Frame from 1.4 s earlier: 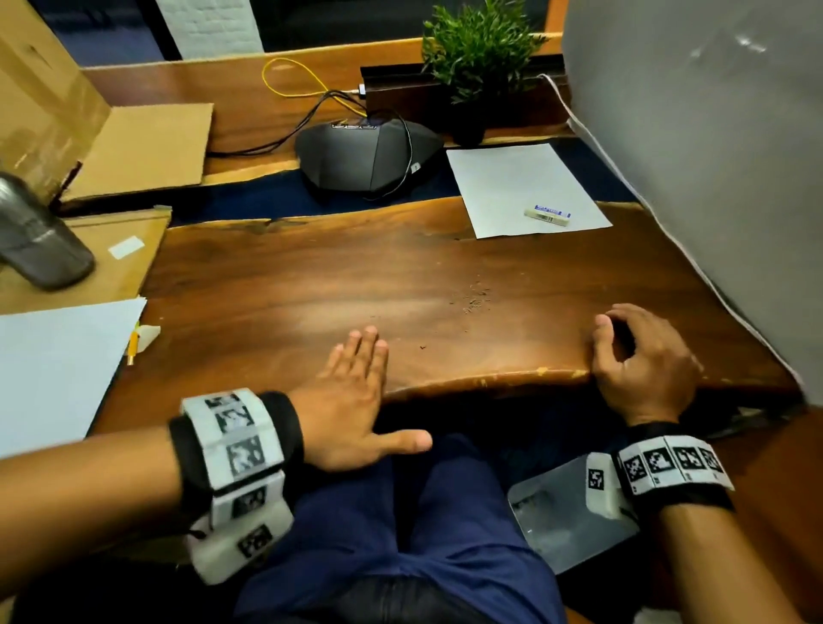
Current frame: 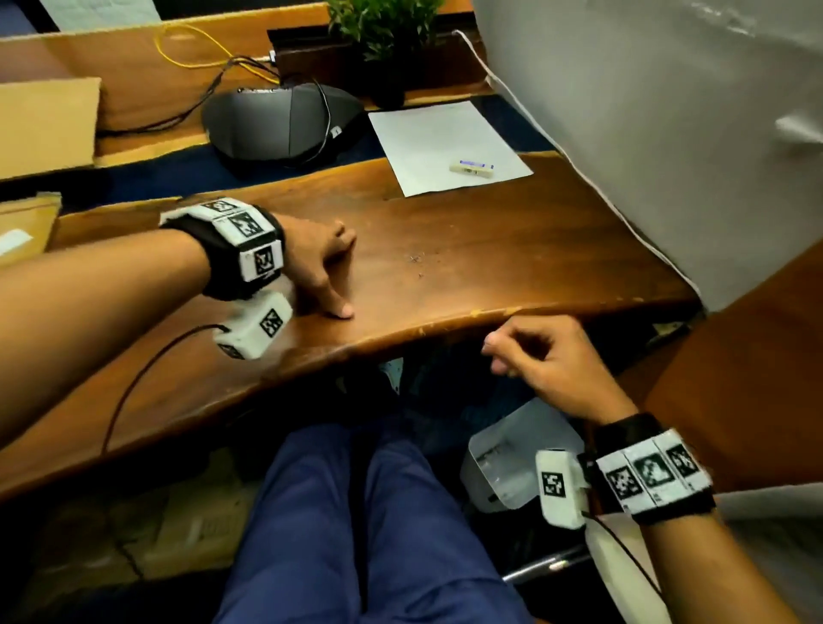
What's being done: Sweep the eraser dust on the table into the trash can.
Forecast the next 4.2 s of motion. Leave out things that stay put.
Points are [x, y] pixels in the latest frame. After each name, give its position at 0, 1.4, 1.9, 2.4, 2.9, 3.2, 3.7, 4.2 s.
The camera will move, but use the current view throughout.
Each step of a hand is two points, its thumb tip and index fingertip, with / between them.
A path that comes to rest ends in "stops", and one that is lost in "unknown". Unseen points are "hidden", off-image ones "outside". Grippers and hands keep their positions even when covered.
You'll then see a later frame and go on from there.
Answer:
white plastic trash can: [517, 457] hidden [485, 420] [474, 433] [477, 435] [487, 438] stops

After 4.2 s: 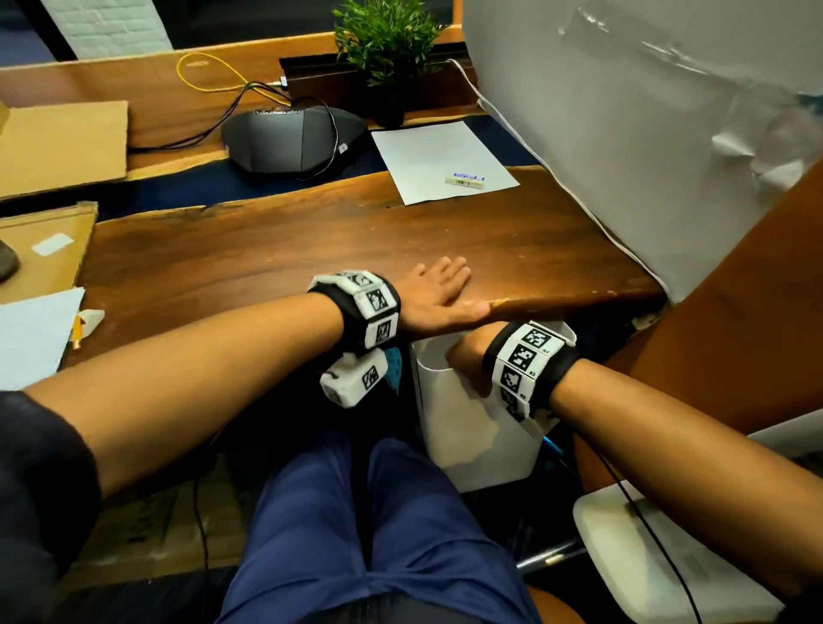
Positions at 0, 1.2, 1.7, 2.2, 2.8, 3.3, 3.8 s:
white plastic trash can: [481, 407] [480, 406] [480, 406] [484, 411] [489, 409] [500, 423] [493, 431]
left hand: [495, 308]/[469, 278] [489, 254]/[450, 226] [532, 281]/[504, 269] [516, 325]/[499, 303] [469, 305]/[466, 270] [413, 340]/[445, 269] [414, 336]/[444, 267]
right hand: [475, 387]/[465, 375] [479, 386]/[480, 385] [477, 399]/[469, 378] [467, 374]/[464, 346] [486, 410]/[477, 392] [480, 437]/[478, 438] [482, 462]/[481, 466]

